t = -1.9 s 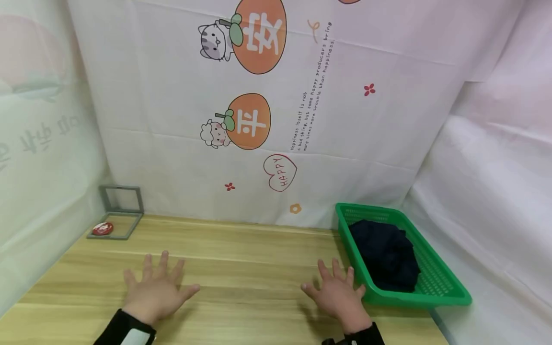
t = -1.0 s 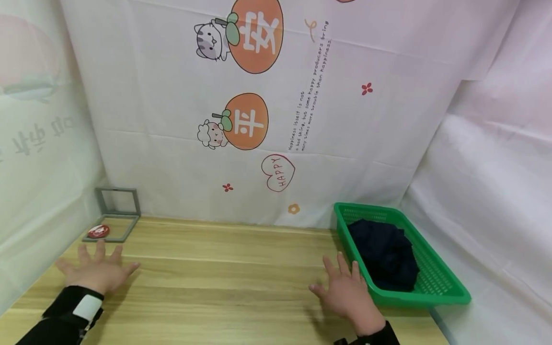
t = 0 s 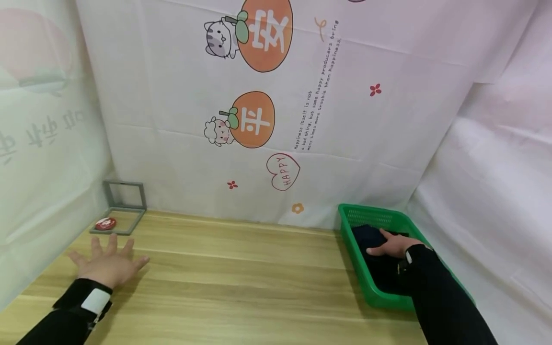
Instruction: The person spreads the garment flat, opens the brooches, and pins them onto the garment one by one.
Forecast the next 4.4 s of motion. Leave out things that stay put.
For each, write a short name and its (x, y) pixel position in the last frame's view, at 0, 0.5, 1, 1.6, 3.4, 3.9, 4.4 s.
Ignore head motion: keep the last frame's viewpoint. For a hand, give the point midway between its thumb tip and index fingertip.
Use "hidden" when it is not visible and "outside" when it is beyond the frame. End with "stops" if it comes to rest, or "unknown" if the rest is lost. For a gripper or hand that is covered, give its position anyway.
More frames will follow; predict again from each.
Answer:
navy buttoned shirt: (381, 263) (383, 267) (381, 266) (381, 265) (396, 200) (374, 191) (272, 276)
left hand: (145, 249) (155, 251) (161, 253) (161, 258) (166, 264) (173, 265) (179, 269)
right hand: (380, 240) (374, 251) (375, 252) (379, 252) (408, 194) (371, 190) (304, 233)

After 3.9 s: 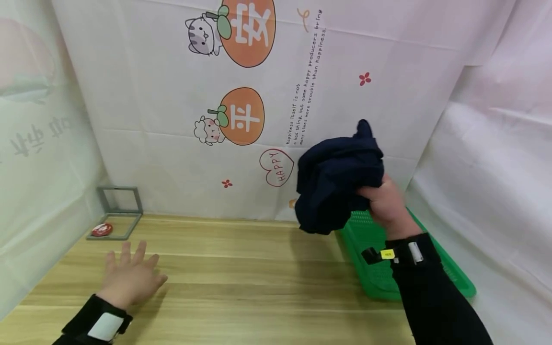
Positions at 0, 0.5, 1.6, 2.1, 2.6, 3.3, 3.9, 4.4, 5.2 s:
navy buttoned shirt: (336, 179) (254, 276) (257, 273) (254, 273) (256, 271) (253, 264) (253, 266) (249, 265) (252, 260)
left hand: (168, 267) (174, 270) (254, 278) (246, 274) (232, 267) (241, 258) (237, 269) (185, 249) (243, 285)
right hand: (363, 181) (297, 229) (277, 287) (279, 275) (294, 265) (282, 253) (291, 276) (322, 269) (288, 279)

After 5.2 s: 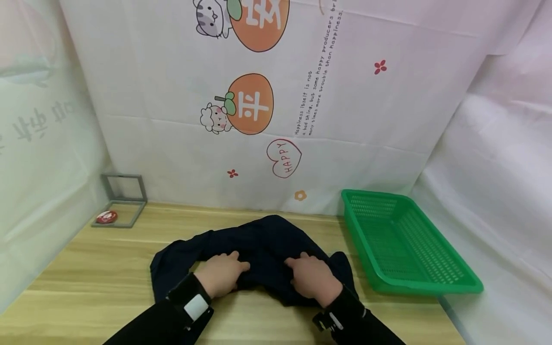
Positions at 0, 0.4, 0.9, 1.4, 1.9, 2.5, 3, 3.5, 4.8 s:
navy buttoned shirt: (259, 253) (256, 255) (257, 262) (252, 261) (257, 265) (253, 271) (262, 255) (262, 260) (262, 266)
left hand: (249, 277) (229, 261) (202, 244) (238, 273) (254, 261) (240, 249) (193, 216) (238, 237) (242, 247)
right hand: (294, 273) (301, 265) (321, 251) (284, 269) (279, 264) (293, 264) (337, 237) (306, 249) (324, 245)

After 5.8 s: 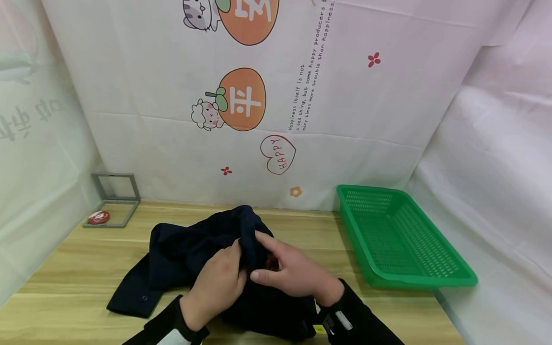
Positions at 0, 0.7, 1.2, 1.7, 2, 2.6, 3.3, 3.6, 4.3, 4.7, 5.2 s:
navy buttoned shirt: (244, 257) (243, 266) (254, 259) (242, 237) (240, 273) (235, 269) (249, 257) (255, 254) (249, 255) stops
left hand: (252, 253) (209, 230) (254, 252) (258, 253) (225, 247) (201, 224) (190, 210) (244, 256) stops
right hand: (256, 249) (301, 249) (301, 232) (275, 247) (291, 238) (286, 239) (317, 216) (305, 215) (288, 238) (269, 257) (286, 249)

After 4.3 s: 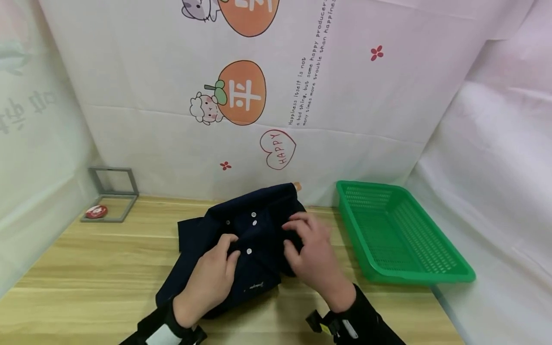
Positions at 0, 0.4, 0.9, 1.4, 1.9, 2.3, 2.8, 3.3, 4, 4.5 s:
navy buttoned shirt: (248, 251) (246, 254) (245, 251) (244, 251) (244, 252) (240, 253) (238, 257) (238, 256) (238, 258) (251, 266)
left hand: (245, 247) (245, 246) (244, 249) (244, 255) (251, 268) (236, 259) (212, 250) (220, 267) (210, 233) (210, 248)
right hand: (287, 234) (268, 253) (285, 245) (296, 230) (296, 227) (295, 227) (306, 234) (296, 249) (299, 257) (314, 241)

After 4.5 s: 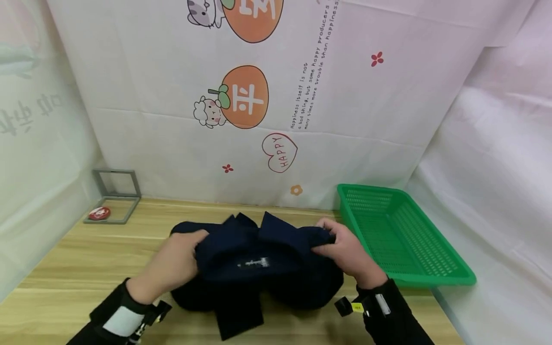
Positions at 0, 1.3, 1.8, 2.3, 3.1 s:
navy buttoned shirt: (254, 266) (257, 266) (262, 253) (255, 285) (263, 285)
left hand: (213, 248) (209, 239) (204, 224) (212, 269) (237, 270)
right hand: (316, 243) (330, 248) (333, 234) (283, 304) (296, 280)

